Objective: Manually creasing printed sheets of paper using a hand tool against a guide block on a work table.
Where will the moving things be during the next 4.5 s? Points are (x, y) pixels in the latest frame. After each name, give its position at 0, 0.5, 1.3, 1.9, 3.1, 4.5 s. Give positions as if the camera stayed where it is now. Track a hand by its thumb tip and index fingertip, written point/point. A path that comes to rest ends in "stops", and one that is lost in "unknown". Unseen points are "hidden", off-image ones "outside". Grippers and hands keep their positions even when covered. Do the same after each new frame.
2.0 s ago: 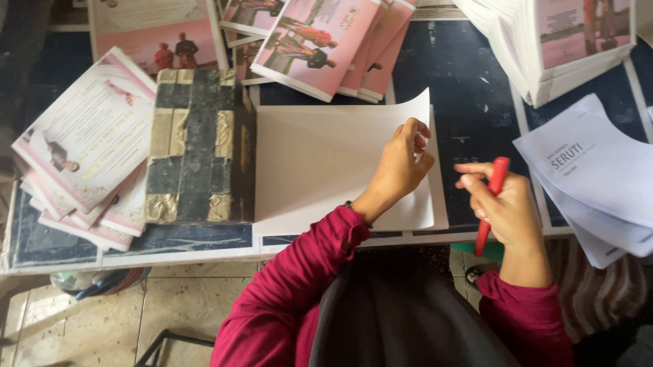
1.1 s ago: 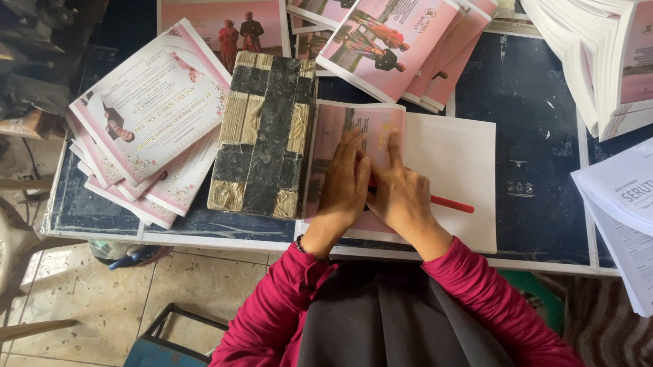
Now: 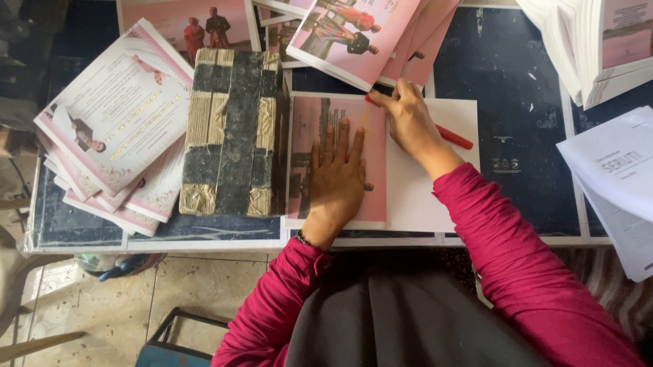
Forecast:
red pen: (420, 122) (433, 228) (484, 93) (570, 232) (511, 236) (506, 232)
pink invitation sheet with couple photo: (338, 161) (340, 164) outside stops
pink invitation sheet with couple photo: (434, 173) (434, 173) (434, 173) (396, 166) stops
left hand: (363, 161)/(362, 130) (360, 162)/(357, 132) (348, 164)/(355, 151) (478, 177)/(473, 160) (457, 118)/(455, 92) (431, 109)/(435, 100)
right hand: (389, 107)/(372, 98) (399, 226)/(379, 216) (457, 37)/(450, 48) (562, 192)/(549, 178) (481, 245)/(485, 216) (468, 229)/(479, 215)

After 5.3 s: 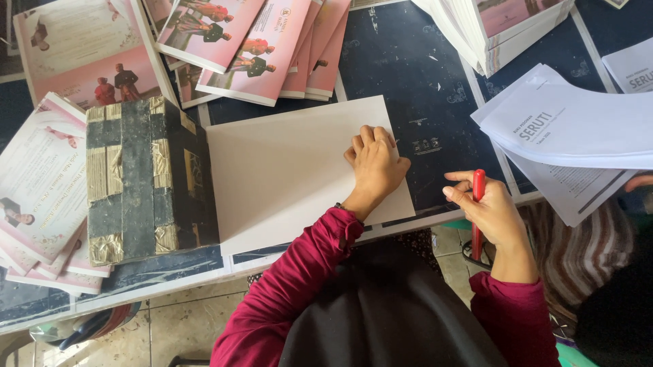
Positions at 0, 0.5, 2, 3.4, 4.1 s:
red pen: (477, 214) (477, 217) (325, 189) (343, 142) (350, 220)
pink invitation sheet with couple photo: (308, 173) (309, 173) (260, 178) (271, 182) (271, 183)
left hand: (397, 167)/(391, 148) (403, 166)/(393, 142) (232, 205)/(223, 178) (286, 176)/(278, 147) (284, 178)/(273, 151)
right hand: (446, 189)/(446, 178) (447, 190)/(447, 181) (277, 192)/(268, 158) (306, 139)/(297, 140) (328, 218)/(310, 204)

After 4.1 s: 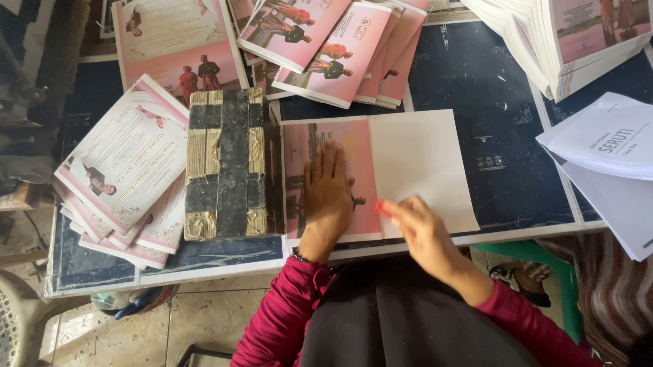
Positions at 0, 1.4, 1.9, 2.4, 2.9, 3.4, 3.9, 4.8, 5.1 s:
red pen: (418, 224) (445, 93) (552, 217) (544, 222) (400, 189) (388, 190) (396, 189) (400, 137) (426, 235)
pink invitation sheet with couple photo: (330, 181) (339, 43) stops
pink invitation sheet with couple photo: (421, 171) (421, 171) (382, 178) (384, 176) (339, 174) (324, 180) (326, 180) stops
left hand: (349, 177)/(342, 149) (374, 170)/(376, 169) (466, 181)/(459, 167) (468, 171)/(456, 152) (308, 197)/(308, 172) (342, 159)/(339, 144) (354, 167)/(340, 146) (351, 179)/(344, 147) (367, 193)/(344, 151)
right hand: (395, 220)/(380, 204) (416, 42)/(417, 55) (552, 175)/(527, 174) (527, 189)/(513, 184) (349, 188)/(350, 154) (340, 199)/(342, 169) (355, 184)/(345, 165) (373, 123)/(355, 113) (391, 238)/(369, 233)

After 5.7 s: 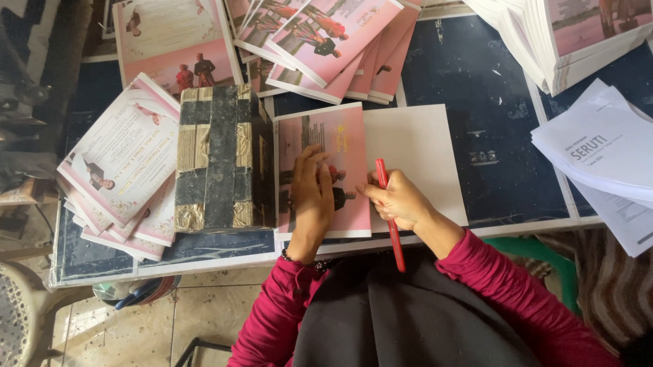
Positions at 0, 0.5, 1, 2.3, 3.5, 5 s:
red pen: (390, 214) (452, 95) (552, 219) (377, 191) (400, 151) (459, 205)
pink invitation sheet with couple photo: (322, 171) (330, 45) stops
white and pink floral invitation sheet: (410, 161) (410, 161) (372, 171) (299, 175) (318, 172) (242, 163)
left hand: (324, 168)/(331, 155) (407, 164)/(406, 160) (458, 173)/(450, 157) (326, 157)/(323, 142) (344, 169)/(339, 140) (170, 262)/(198, 237)
right hand: (357, 188)/(367, 190) (418, 51)/(426, 77) (531, 186)/(514, 180) (328, 185)/(323, 168) (368, 142)/(346, 135) (432, 188)/(416, 175)

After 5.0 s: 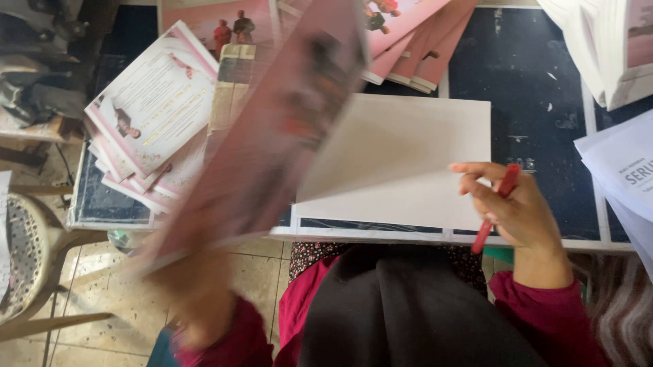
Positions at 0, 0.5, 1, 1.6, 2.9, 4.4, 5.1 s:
red pen: (496, 208) (509, 216) (507, 230) (525, 235) (409, 177) (432, 110) (422, 219)
white and pink floral invitation sheet: (270, 133) (147, 107) (120, 133) stops
white and pink floral invitation sheet: (393, 161) (394, 161) (393, 161) (391, 162) (348, 152) stops
left hand: (193, 219)/(222, 199) (170, 177)/(193, 135) (426, 174)/(438, 156) (485, 176)/(487, 151) (328, 170)/(327, 140) (371, 154)/(372, 122) (391, 193)/(370, 148)
right hand: (469, 185)/(453, 170) (481, 203)/(491, 188) (486, 210)/(495, 190) (493, 207)/(497, 185) (353, 171)/(362, 140) (416, 96)/(386, 85) (394, 192)/(397, 175)

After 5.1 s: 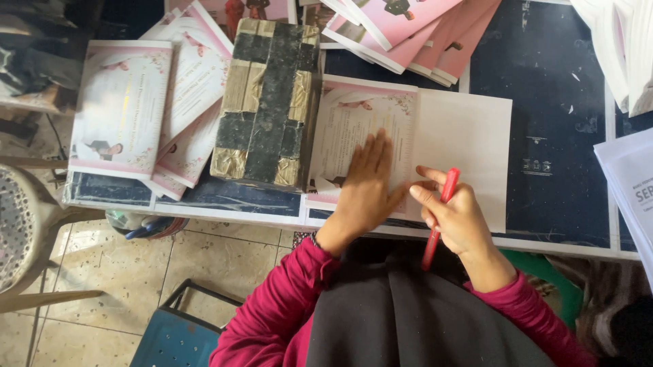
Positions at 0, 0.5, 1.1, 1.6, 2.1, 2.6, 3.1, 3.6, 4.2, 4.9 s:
red pen: (440, 219) (514, 214) (522, 211) (518, 224) (527, 235) (549, 229) (436, 181) (434, 184) (459, 216) (453, 225)
white and pink floral invitation sheet: (362, 148) (302, 130) (160, 93) (155, 91) stops
white and pink floral invitation sheet: (464, 158) (464, 158) (410, 156) (406, 155) (410, 151) (410, 147) (364, 141) stops
left hand: (409, 190)/(390, 142) (266, 194)/(276, 161) (199, 157)/(190, 124) (468, 186)/(482, 167) (506, 182)/(507, 154) (478, 155)/(491, 132) (344, 172)/(335, 132) (389, 134)/(383, 112) (395, 145)/(395, 116) (382, 152)/(390, 118)
right hand: (413, 189)/(416, 172) (493, 188)/(479, 173) (489, 203)/(510, 193) (494, 203)/(511, 188) (513, 206)/(514, 190) (520, 194)/(521, 178) (381, 171)/(390, 131) (376, 177)/(386, 141) (420, 207)/(396, 193) (414, 212)/(395, 204)

